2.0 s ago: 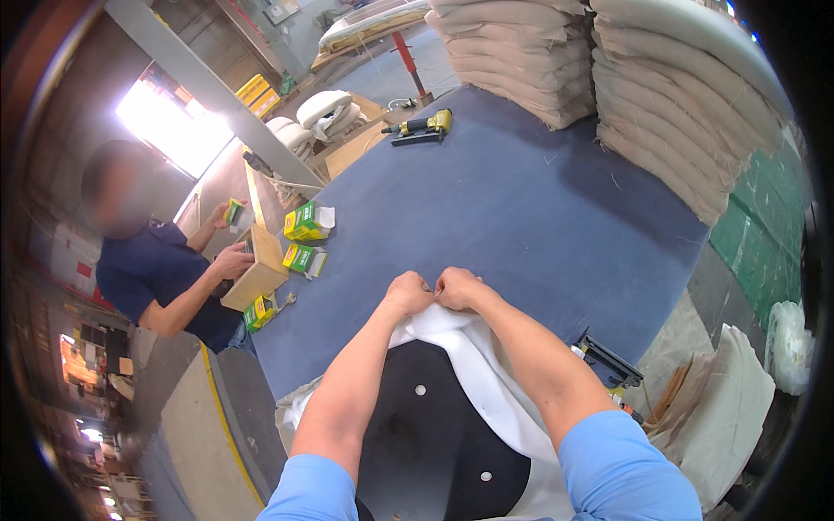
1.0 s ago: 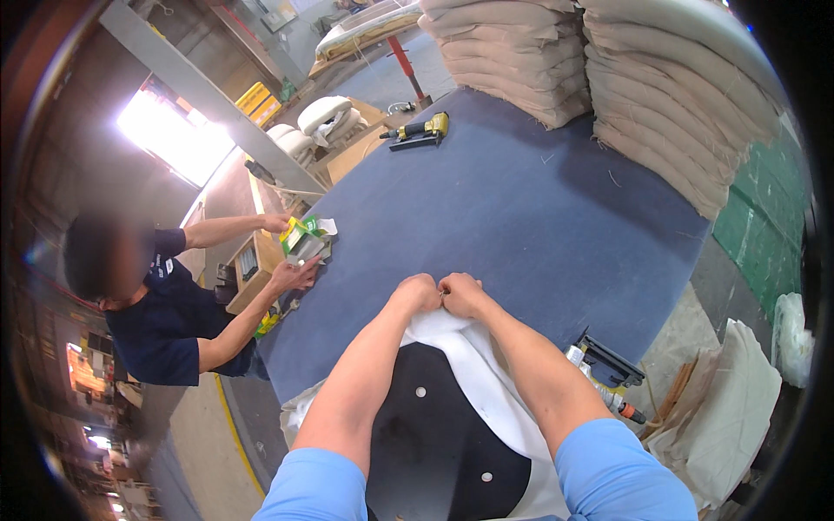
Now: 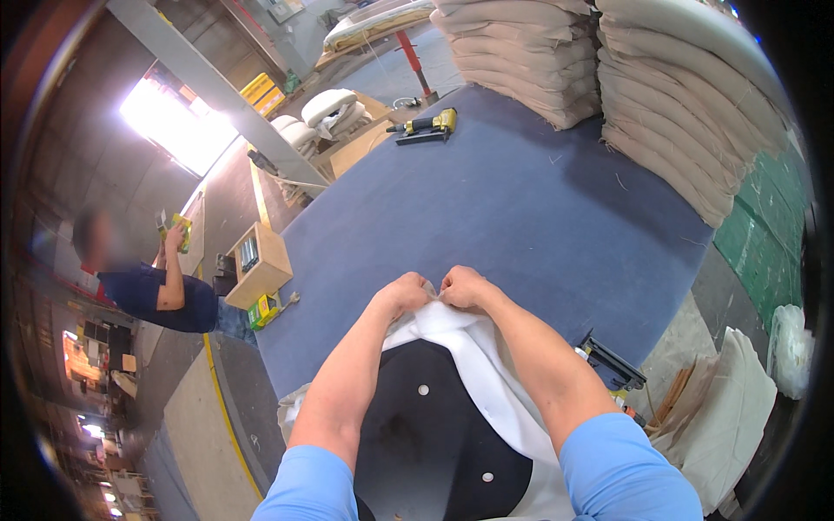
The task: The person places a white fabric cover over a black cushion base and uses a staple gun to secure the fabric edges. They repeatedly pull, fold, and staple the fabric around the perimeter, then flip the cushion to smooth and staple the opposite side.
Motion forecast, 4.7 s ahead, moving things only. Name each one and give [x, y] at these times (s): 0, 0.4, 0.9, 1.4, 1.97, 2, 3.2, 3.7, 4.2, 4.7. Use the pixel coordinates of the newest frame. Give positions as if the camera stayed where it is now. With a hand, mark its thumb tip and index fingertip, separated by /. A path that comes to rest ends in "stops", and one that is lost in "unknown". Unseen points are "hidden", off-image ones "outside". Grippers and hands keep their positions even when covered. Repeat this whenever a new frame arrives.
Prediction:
left hand: [431, 300]/[429, 296] [439, 301]/[428, 296] [430, 301]/[428, 296] [432, 301]/[431, 296] [425, 304]/[429, 299] [424, 304]/[428, 299] [421, 316]/[432, 307] [421, 318]/[432, 309] [423, 323]/[432, 317] [423, 317]/[429, 310]
right hand: [445, 300]/[445, 297] [445, 298]/[445, 295] [442, 300]/[443, 296] [443, 301]/[443, 297] [446, 308]/[440, 304] [446, 308]/[439, 304] [446, 318]/[441, 312] [450, 322]/[446, 318] stops

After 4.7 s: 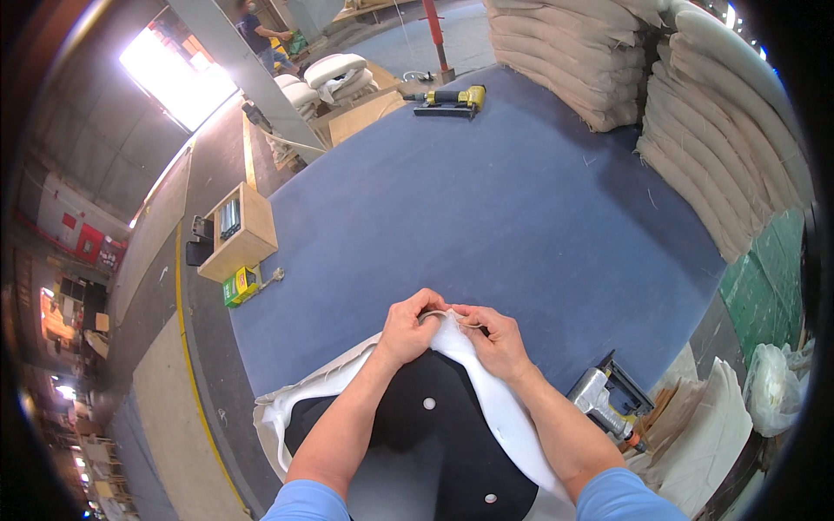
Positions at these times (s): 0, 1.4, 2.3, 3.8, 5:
silver pneumatic staple gun: [606, 400] [606, 400] [606, 400] [604, 391] [503, 277]
left hand: [433, 316]/[440, 308] [435, 319]/[442, 319] [437, 301]/[446, 308] [457, 315]/[455, 309] [469, 319]/[464, 301]
right hand: [462, 326]/[462, 323] [456, 338]/[458, 331] [450, 345]/[453, 338] [599, 419]/[606, 406] [504, 304]/[455, 294]

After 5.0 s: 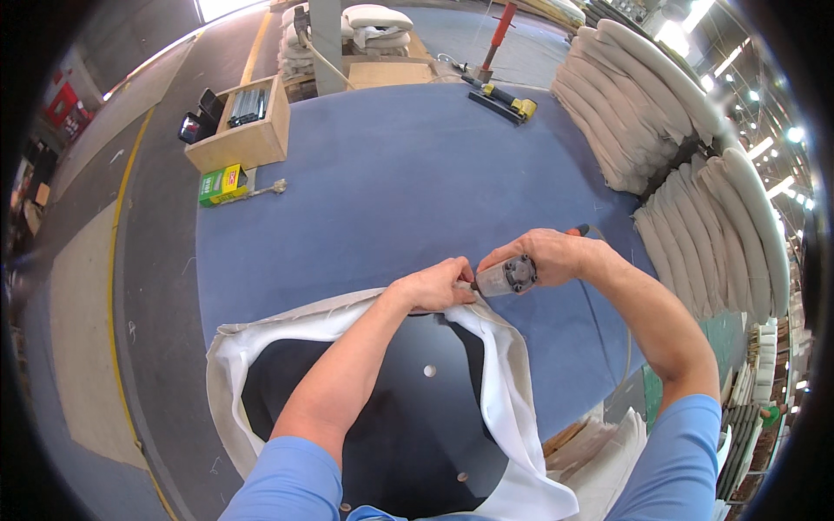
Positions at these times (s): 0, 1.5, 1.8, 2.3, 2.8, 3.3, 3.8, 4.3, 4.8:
black cushion base with white fabric cover: [388, 422] [375, 412] [379, 419] [407, 419] [401, 433] [400, 438] [390, 440] stops
silver pneumatic staple gun: [528, 270] [573, 328] stops
left hand: [473, 298]/[467, 280] [272, 475]/[262, 460] [286, 510]/[289, 503] outside/[297, 514] [237, 357]/[234, 343] [242, 325]/[255, 326] [253, 335]/[258, 331] stops
right hand: [521, 293]/[480, 270] [525, 430]/[543, 421] [532, 442]/[526, 433] [579, 420]/[576, 415] [317, 360]/[304, 337] [255, 322]/[264, 319] [253, 323]/[257, 322] [255, 331]/[255, 326] [256, 337]/[255, 327]

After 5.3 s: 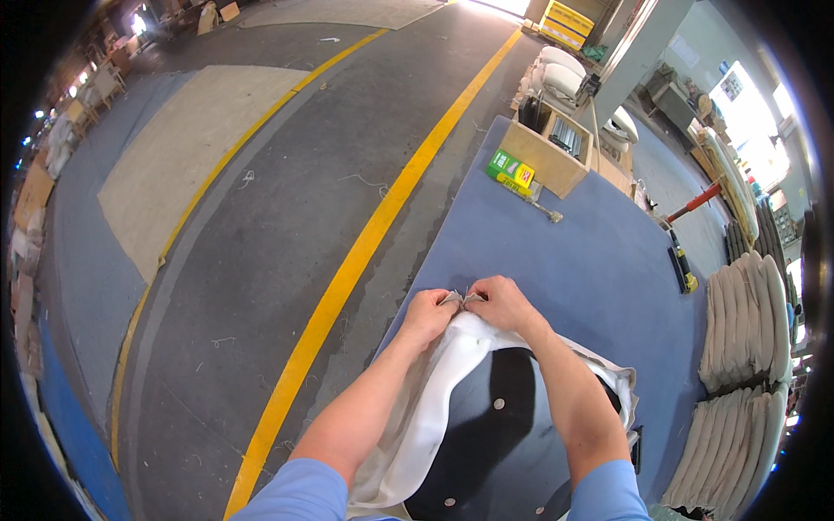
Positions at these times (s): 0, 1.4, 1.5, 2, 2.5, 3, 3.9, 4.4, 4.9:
left hand: [461, 304]/[464, 305] [465, 306]/[466, 307] [464, 305]/[465, 306] [463, 305]/[463, 305] [470, 300]/[468, 303] [467, 302]/[466, 303] [479, 303]/[464, 307] [467, 311]/[461, 308] [456, 314]/[456, 309]
right hand: [471, 306]/[472, 301] [470, 305]/[469, 303] [469, 306]/[470, 302] [466, 303]/[463, 287] [476, 300]/[473, 281] [470, 305]/[468, 284] [477, 305]/[478, 289] [478, 302]/[478, 290] [474, 311]/[469, 304]

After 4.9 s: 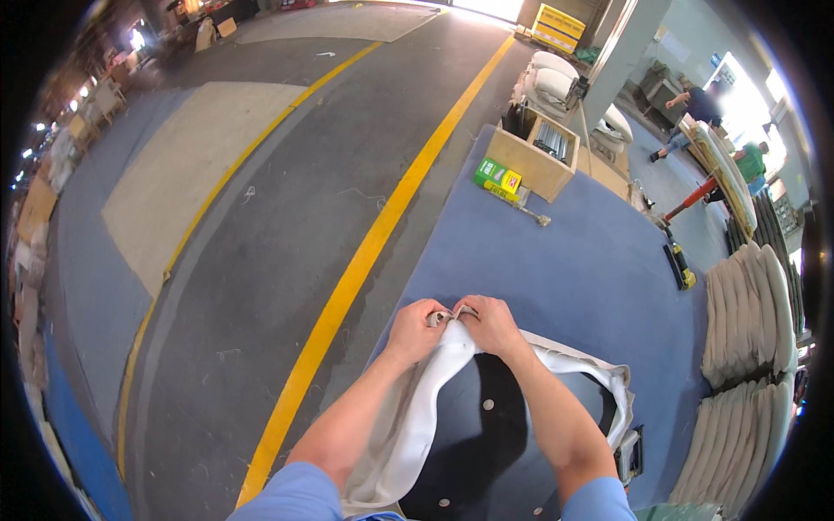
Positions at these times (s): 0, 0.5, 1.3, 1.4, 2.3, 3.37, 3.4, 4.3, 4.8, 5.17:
left hand: [445, 318]/[444, 313] [447, 328]/[447, 323] [455, 339]/[453, 328] [455, 340]/[453, 330] [452, 343]/[452, 330] [446, 342]/[451, 329] [446, 342]/[451, 329] [447, 344]/[455, 338] [454, 321]/[463, 322] [447, 311]/[449, 315]
right hand: [461, 314]/[456, 308] [465, 319]/[461, 316] [478, 343]/[475, 335] [477, 343]/[474, 335] [479, 344]/[475, 336] [472, 333]/[475, 328] [472, 334]/[475, 329] [477, 345]/[473, 338] [473, 348]/[466, 339] [463, 350]/[458, 339]

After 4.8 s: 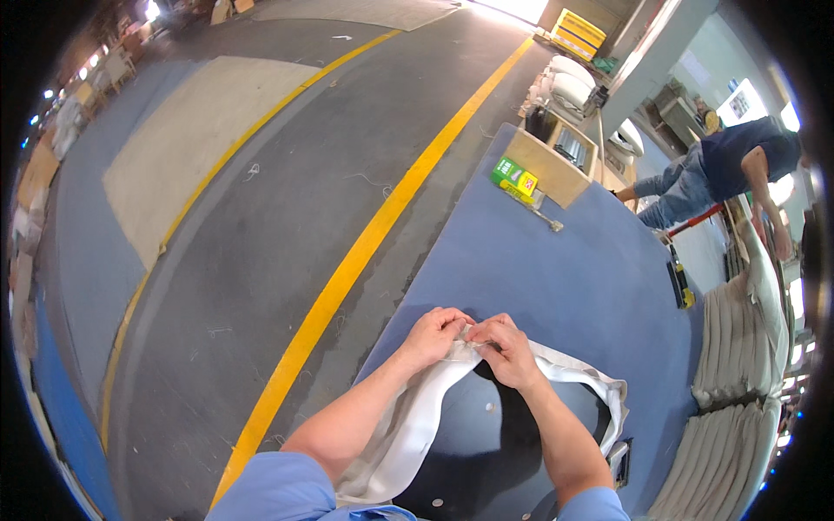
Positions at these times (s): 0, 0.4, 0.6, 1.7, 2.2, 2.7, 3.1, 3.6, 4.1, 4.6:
silver pneumatic staple gun: [619, 464] [619, 464] [619, 464] [577, 384] [501, 360] [501, 361] [626, 417] [607, 474] [612, 481] [616, 487]
left hand: [464, 320]/[471, 322] [456, 309]/[458, 313] [452, 306]/[453, 311] [478, 323]/[477, 314] [482, 332]/[480, 312] [478, 334]/[478, 311] [470, 331]/[472, 314] [481, 324]/[489, 308] [496, 317]/[495, 308] [489, 321]/[478, 315]
right hand: [481, 349]/[476, 340] [472, 351]/[469, 340] [600, 427]/[606, 420] [564, 370]/[572, 323] [482, 340]/[487, 335] [475, 346]/[483, 328] [602, 418]/[628, 380] [599, 477]/[623, 454] [608, 376]/[607, 366] [612, 387]/[606, 391]

